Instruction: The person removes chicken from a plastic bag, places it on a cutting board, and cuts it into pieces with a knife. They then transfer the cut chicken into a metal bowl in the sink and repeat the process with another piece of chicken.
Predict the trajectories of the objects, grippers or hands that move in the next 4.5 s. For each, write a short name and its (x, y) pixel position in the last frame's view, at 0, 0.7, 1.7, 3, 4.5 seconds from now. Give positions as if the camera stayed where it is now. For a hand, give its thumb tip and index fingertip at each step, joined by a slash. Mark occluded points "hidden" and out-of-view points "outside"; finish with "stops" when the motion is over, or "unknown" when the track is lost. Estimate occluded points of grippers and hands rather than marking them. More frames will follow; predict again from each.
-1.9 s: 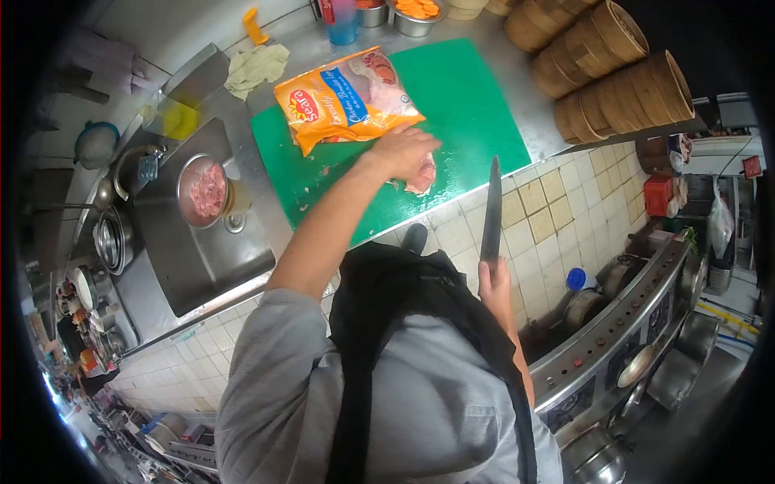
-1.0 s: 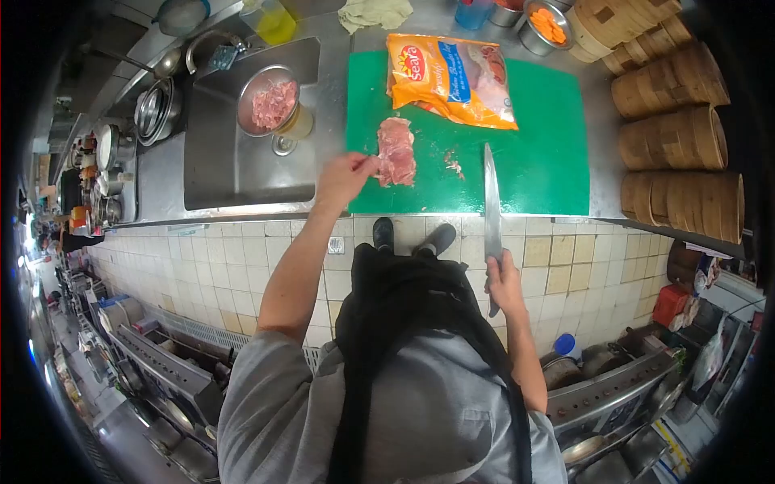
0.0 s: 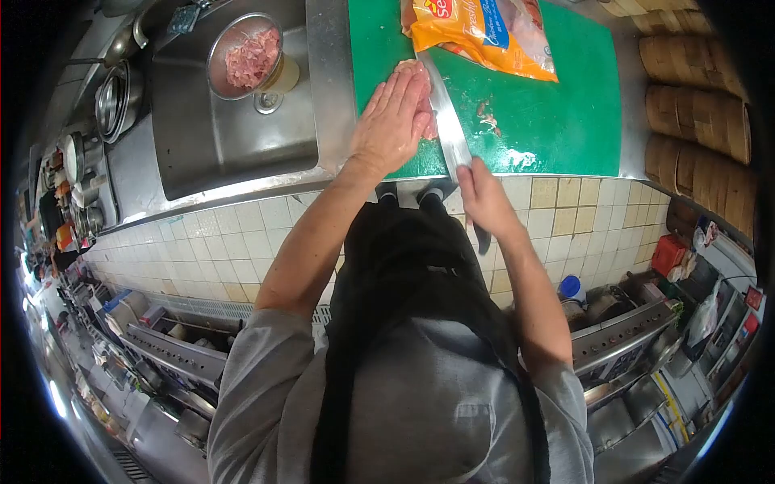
large kitchen knife: (452, 139) (440, 119) (458, 180) (507, 188) (472, 170)
raw boneless chicken piece: (415, 99) (416, 98) (418, 114) (408, 98) (432, 104)
left hand: (423, 116)/(418, 75) (423, 114)/(414, 73) (405, 130)/(403, 117) (384, 94)/(396, 98) (430, 122)/(435, 102)
right hand: (459, 169)/(466, 180) (447, 144)/(457, 150) (467, 215)/(478, 219) (507, 237)/(513, 244) (485, 222)/(493, 221)

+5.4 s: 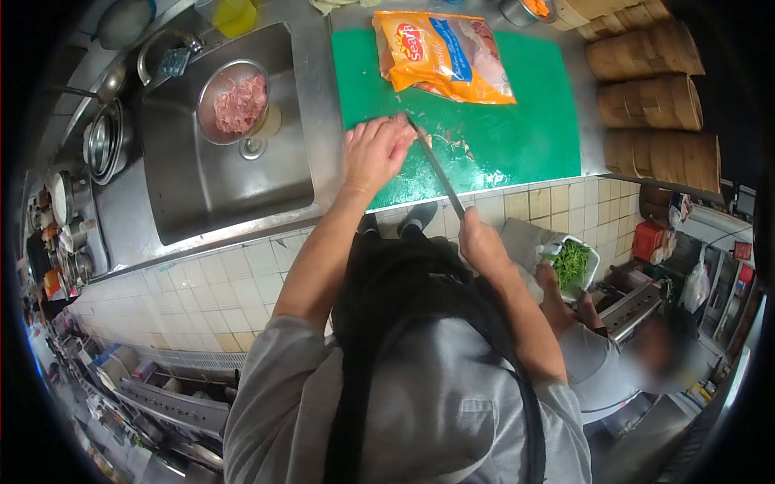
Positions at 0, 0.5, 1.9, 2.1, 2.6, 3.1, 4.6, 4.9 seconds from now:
large kitchen knife: (444, 181) (443, 182) (435, 168) (433, 176) (411, 139) (437, 176) (458, 171) (468, 152)
raw boneless chicken piece: (403, 134) (399, 137) (400, 138) (398, 136) (396, 132) (390, 139) (388, 151) (387, 133)
bunch of raw chicken strips: hidden (431, 146) (431, 146) (431, 146) (431, 146) (431, 146) (452, 135) (456, 127)
left hand: (401, 142)/(400, 125) (397, 149)/(399, 132) (398, 149)/(396, 133) (397, 148)/(398, 135) (397, 149)/(400, 135) (393, 147)/(389, 134) (387, 154)/(371, 147) (400, 142)/(385, 138)
right hand: (465, 226)/(471, 222) (465, 226)/(472, 223) (457, 214)/(464, 211) (454, 221)/(462, 217) (437, 179)/(439, 167) (467, 220)/(471, 215) (470, 209)/(477, 205) (482, 193)/(490, 191)

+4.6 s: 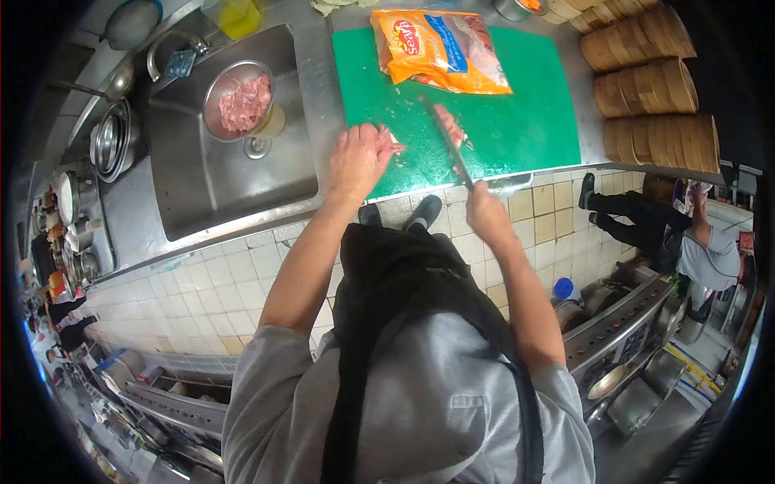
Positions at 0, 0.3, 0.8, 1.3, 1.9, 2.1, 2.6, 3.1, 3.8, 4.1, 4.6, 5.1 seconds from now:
large kitchen knife: (458, 160) (467, 140) (448, 167) (441, 172) (443, 176) (429, 163) (439, 176) (445, 160) (406, 144) (427, 175) (420, 166) (422, 174)
raw boneless chicken piece: (389, 140) (387, 123) (405, 132) (402, 135) (403, 130) (401, 128) (390, 133) (388, 137) (383, 136) (384, 142) (369, 135) (381, 140)
left hand: (388, 143)/(372, 137) (400, 131)/(386, 128) (402, 138)/(395, 122) (401, 140)/(401, 129) (400, 141)/(401, 130) (399, 142)/(400, 128) (398, 142)/(397, 131) (387, 152)/(379, 135) (385, 141)/(384, 132) (382, 142)/(379, 133) (372, 140)/(358, 136) (381, 140)/(372, 136)
right hand: (472, 197)/(478, 193) (482, 179)/(490, 177) (467, 207)/(475, 203) (465, 214)/(472, 209) (467, 218)/(472, 213) (456, 202)/(458, 194) (464, 216)/(466, 205) (466, 203)/(471, 198) (432, 179)/(434, 172) (458, 219)/(462, 215) (450, 199)/(454, 194) (445, 208)/(452, 205)

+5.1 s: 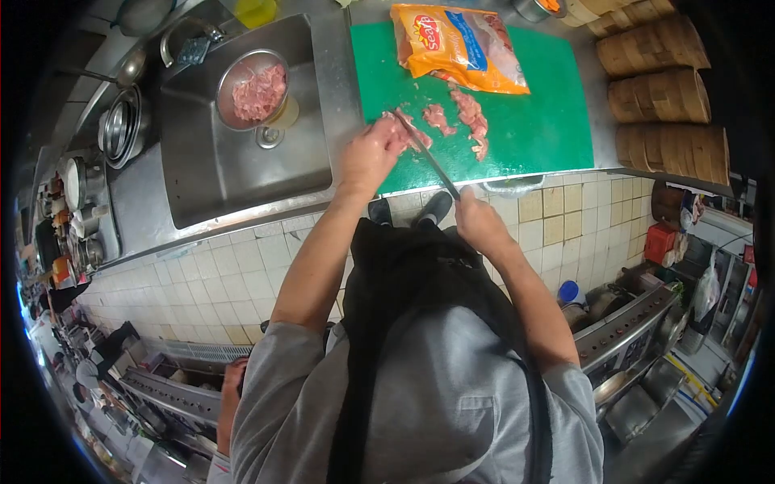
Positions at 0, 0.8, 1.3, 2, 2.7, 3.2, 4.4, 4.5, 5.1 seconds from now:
large kitchen knife: (438, 171) (439, 161) (480, 142) (452, 169) (449, 173) (460, 166) (445, 178) (446, 178) (427, 146)
raw boneless chicken piece: (398, 134) (389, 136) (339, 144) (410, 127) (376, 114) (410, 130) (410, 134) (411, 134) (404, 121)
left hand: (399, 134)/(390, 130) (385, 133)/(379, 140) (342, 138)/(345, 136) (414, 133)/(409, 112) (394, 119)/(386, 102) (396, 134)/(400, 120) (415, 144)/(407, 130) (415, 144)/(409, 131) (408, 135)/(405, 127)
right hand: (460, 206)/(467, 202) (470, 195)/(473, 190) (496, 178)/(503, 177) (472, 213)/(481, 211) (470, 215)/(477, 213) (476, 212)/(485, 211) (465, 219)/(474, 219) (463, 218)/(473, 218) (446, 176)/(450, 174)

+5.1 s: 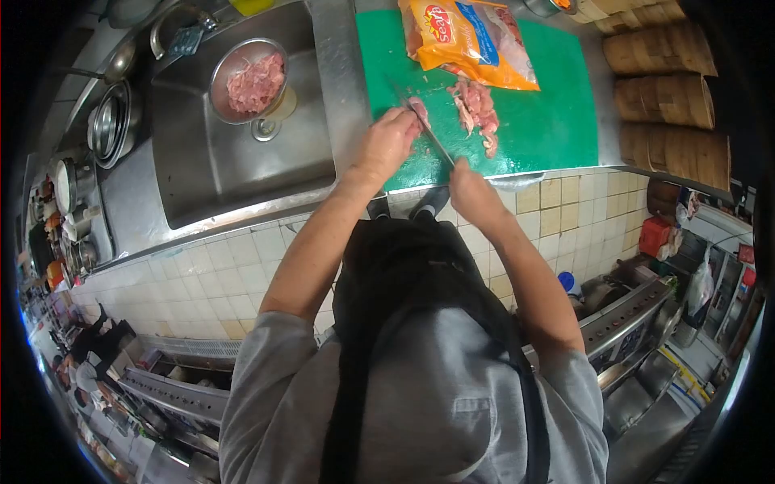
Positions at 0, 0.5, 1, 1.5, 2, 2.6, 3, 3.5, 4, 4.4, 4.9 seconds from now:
large kitchen knife: (436, 142) (446, 164) (513, 184) (539, 199) (543, 186) (538, 170) (512, 155) (508, 164) (527, 193) (535, 199) (536, 195)
raw boneless chicken piece: (414, 116) (397, 110) (410, 107) hidden hidden hidden hidden hidden hidden hidden hidden
bunch of raw chicken strips: (477, 110) (477, 110) (477, 110) (482, 114) (451, 115) (400, 64) (237, 68) (260, 71) (253, 79) stops
left hand: (418, 131)/(415, 122) (399, 107)/(403, 107) (413, 122)/(411, 103) (502, 154)/(504, 90) (475, 123)/(483, 115) (408, 35)/(418, 36) (239, 33)/(242, 39) (276, 42)/(273, 37) (485, 132)/(491, 103) (488, 145)/(496, 136) (411, 78)/(405, 79)
right hand: (455, 173)/(459, 171) (464, 202)/(474, 200) (507, 221)/(513, 226) (531, 232)/(535, 237) (541, 223)/(544, 226) (532, 208)/(533, 211) (505, 193)/(506, 198) (495, 203)/(497, 210) (513, 222)/(515, 229) (525, 233)/(525, 236) (522, 222)/(520, 226)

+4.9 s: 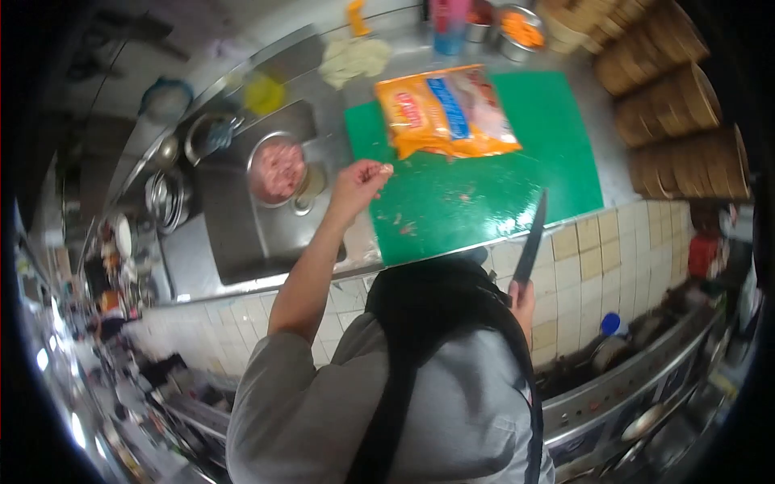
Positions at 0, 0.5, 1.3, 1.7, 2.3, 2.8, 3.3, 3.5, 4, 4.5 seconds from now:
large kitchen knife: (529, 254) (495, 234) (482, 265) (479, 264) (475, 253) (485, 244) (460, 245) (481, 237) (496, 232) (546, 246)
raw boneless chicken piece: hidden hidden hidden hidden (378, 145) (347, 146) (344, 164) (385, 171) (430, 189) (461, 185)
left hand: (384, 172)/(381, 171) (267, 160)/(262, 155) (427, 128)/(435, 116) (401, 129)/(407, 114) (377, 152)/(368, 130) (342, 143)/(348, 128) (345, 153)/(357, 145) (372, 154)/(389, 149) (430, 182)/(411, 164) (452, 190)/(444, 170)
right hand: (515, 282)/(515, 286) (483, 269)/(486, 271) (467, 292)/(469, 301) (461, 292)/(465, 300) (459, 286)/(463, 291) (469, 280)/(479, 281) (464, 283)/(471, 275) (481, 278)/(487, 271) (510, 269)/(514, 268) (550, 283)/(549, 281)

